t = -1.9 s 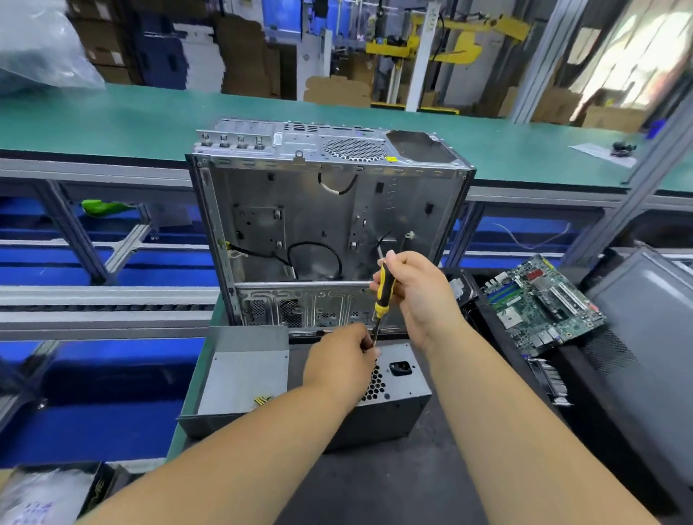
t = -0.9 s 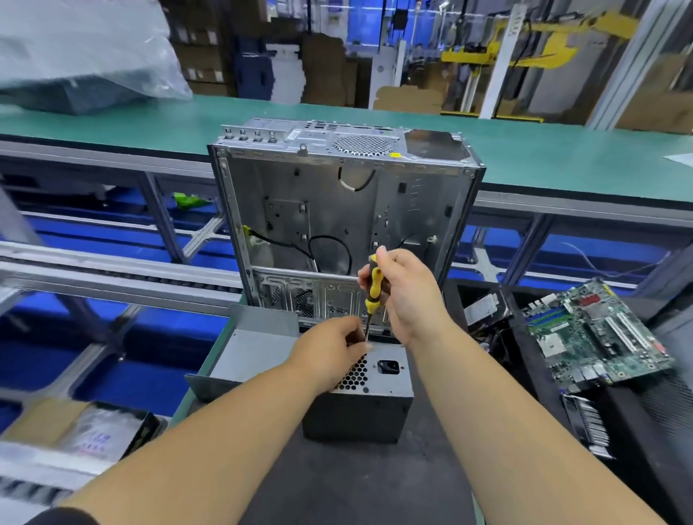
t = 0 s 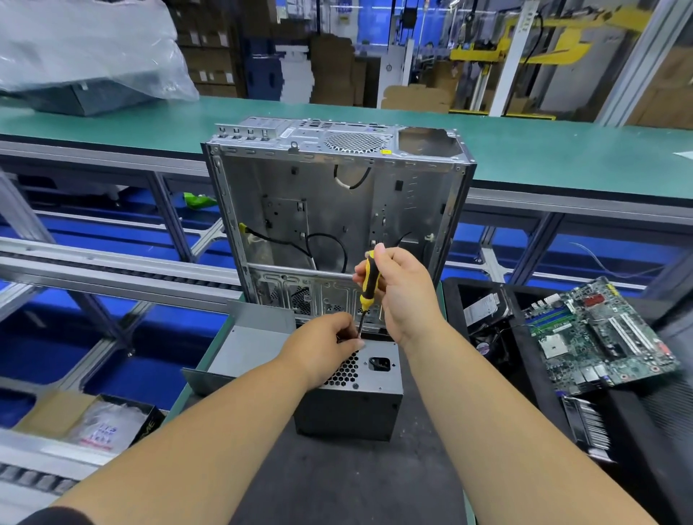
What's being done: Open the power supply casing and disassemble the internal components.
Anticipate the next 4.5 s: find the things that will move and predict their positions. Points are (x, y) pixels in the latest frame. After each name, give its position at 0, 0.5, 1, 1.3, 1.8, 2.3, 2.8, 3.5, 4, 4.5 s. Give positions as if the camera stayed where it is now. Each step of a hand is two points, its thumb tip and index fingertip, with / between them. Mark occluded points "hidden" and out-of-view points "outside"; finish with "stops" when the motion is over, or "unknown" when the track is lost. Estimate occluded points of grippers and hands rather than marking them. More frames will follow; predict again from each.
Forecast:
right hand: (376, 247)/(363, 262) (376, 248)/(365, 266) (374, 245)/(348, 262) (354, 249)/(349, 268) (374, 245)/(352, 264) (366, 249)/(363, 266) (382, 240)/(352, 260) (372, 248)/(344, 263) (369, 246)/(353, 260) (374, 248)/(368, 263)

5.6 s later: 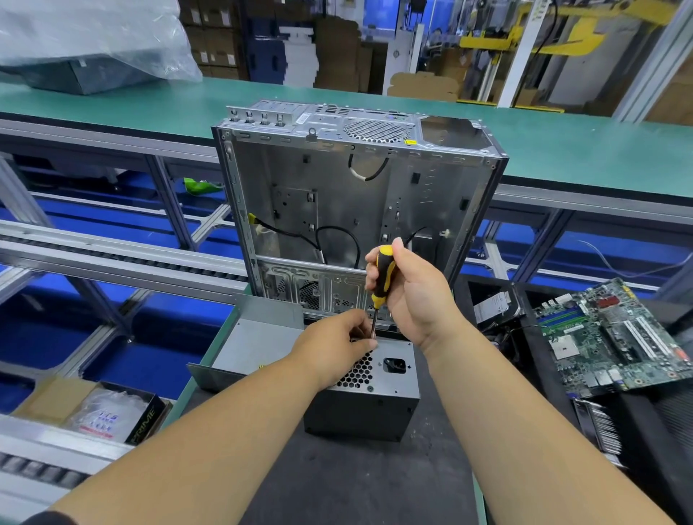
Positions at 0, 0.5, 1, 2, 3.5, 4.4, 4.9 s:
yellow and black screwdriver: (381, 284) (384, 285) (394, 286) (385, 288) (410, 287) (464, 302) (481, 327)
grey power supply unit: (364, 389) (363, 388) (364, 389) (362, 387) (363, 386) (380, 391) (380, 391)
left hand: (374, 340)/(367, 340) (375, 339)/(367, 337) (375, 338)/(367, 336) (377, 339)/(368, 336) (377, 340)/(372, 336) (381, 320)/(387, 321) (442, 317)/(442, 312)
right hand: (394, 239)/(366, 262) (392, 240)/(384, 261) (412, 240)/(379, 274) (394, 254)/(379, 267) (437, 242)/(400, 282) (440, 287)/(442, 298) (441, 329)/(444, 320)

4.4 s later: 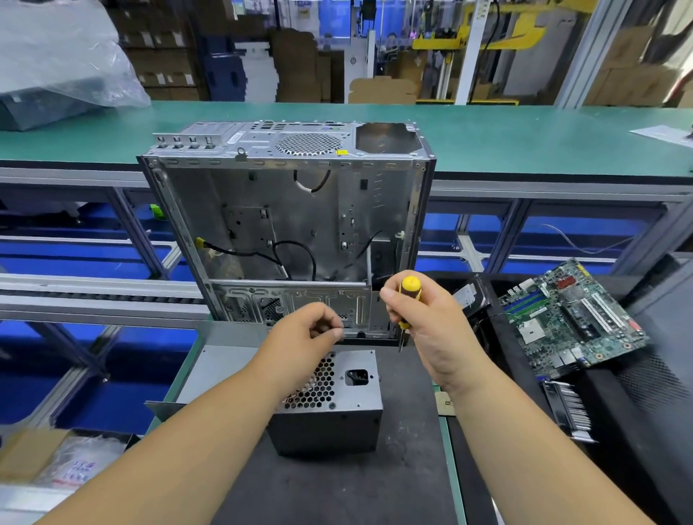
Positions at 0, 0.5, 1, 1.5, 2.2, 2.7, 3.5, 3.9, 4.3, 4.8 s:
yellow and black screwdriver: (407, 305) (430, 327) (504, 393) (471, 347) (360, 339) (332, 352) (336, 349) (313, 355) (327, 349) (341, 346)
grey power supply unit: (327, 403) (327, 403) (327, 403) (327, 403) (321, 410) (304, 408) (300, 416) stops
left hand: (338, 331)/(343, 331) (394, 321)/(394, 316) (428, 368)/(435, 361) (403, 360)/(412, 359) (316, 401)/(332, 384) (338, 413)/(324, 400) (340, 408)/(328, 404) (340, 409)/(322, 411) (339, 409)/(326, 408) (341, 408)/(327, 405)
right hand: (382, 293)/(387, 303) (393, 334)/(393, 325) (505, 414)/(500, 405) (467, 357)/(462, 359) (359, 313)/(350, 316) (344, 312)/(321, 345) (361, 294)/(328, 327) (321, 303)/(300, 332) (337, 291)/(315, 330) (364, 289)/(326, 328)

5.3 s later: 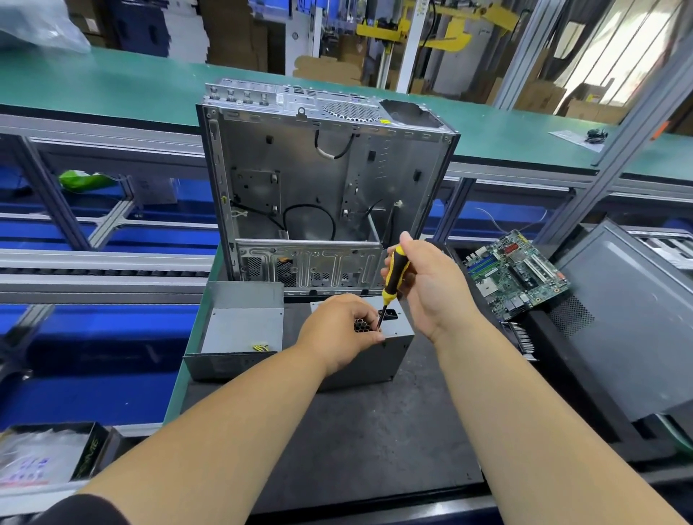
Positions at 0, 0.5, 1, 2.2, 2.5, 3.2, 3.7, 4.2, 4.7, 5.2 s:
right hand: (401, 235)/(387, 254) (401, 239)/(401, 258) (408, 238)/(395, 261) (405, 243)/(400, 256) (410, 235)/(381, 257) (413, 235)/(383, 258) (405, 237)/(385, 254) (402, 239)/(399, 257) (414, 233)/(390, 258) (412, 238)/(384, 262)

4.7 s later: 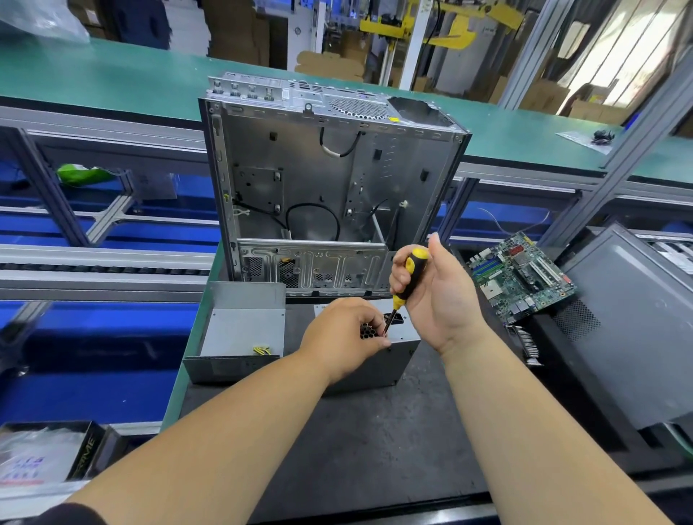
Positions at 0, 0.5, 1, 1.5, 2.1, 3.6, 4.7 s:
left hand: (390, 340)/(381, 338) (390, 340)/(379, 338) (390, 340)/(380, 338) (390, 340)/(380, 337) (389, 341)/(381, 337) (390, 338)/(380, 337) (355, 321)/(354, 304)
right hand: (424, 236)/(399, 262) (421, 241)/(392, 265) (413, 244)/(406, 261) (413, 244)/(406, 265) (431, 237)/(402, 265) (406, 246)/(401, 267) (412, 271)/(407, 276)

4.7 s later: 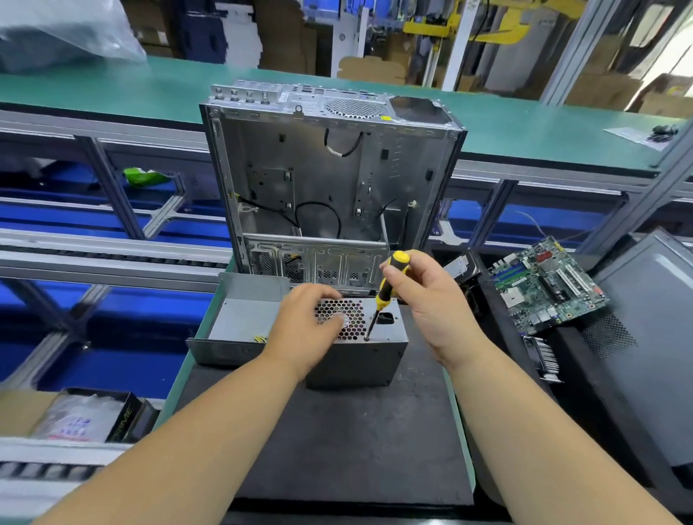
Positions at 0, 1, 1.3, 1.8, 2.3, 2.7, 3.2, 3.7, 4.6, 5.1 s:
yellow and black screwdriver: (388, 286) (391, 294) (369, 295) (358, 298) (346, 333) (344, 348) (359, 323) (394, 271) (435, 264) (427, 266)
grey power supply unit: (356, 342) (365, 341) (365, 341) (360, 343) (361, 345) (363, 350) (363, 357) (371, 353) stops
left hand: (342, 316)/(341, 299) (354, 281)/(372, 284) (329, 280)/(347, 283) (319, 282)/(337, 286) (317, 296)/(329, 307) (317, 308)/(330, 322) (318, 295)/(334, 304) (345, 294)/(360, 298) (365, 332)/(361, 333) (360, 333)/(358, 331)
right hand: (384, 268)/(383, 273) (419, 290)/(411, 294) (407, 315)/(402, 340) (394, 303)/(391, 325) (346, 309)/(345, 319) (351, 331)/(357, 336) (352, 312)/(349, 299) (388, 268)/(387, 266) (428, 250)/(428, 258) (418, 257)/(420, 265)

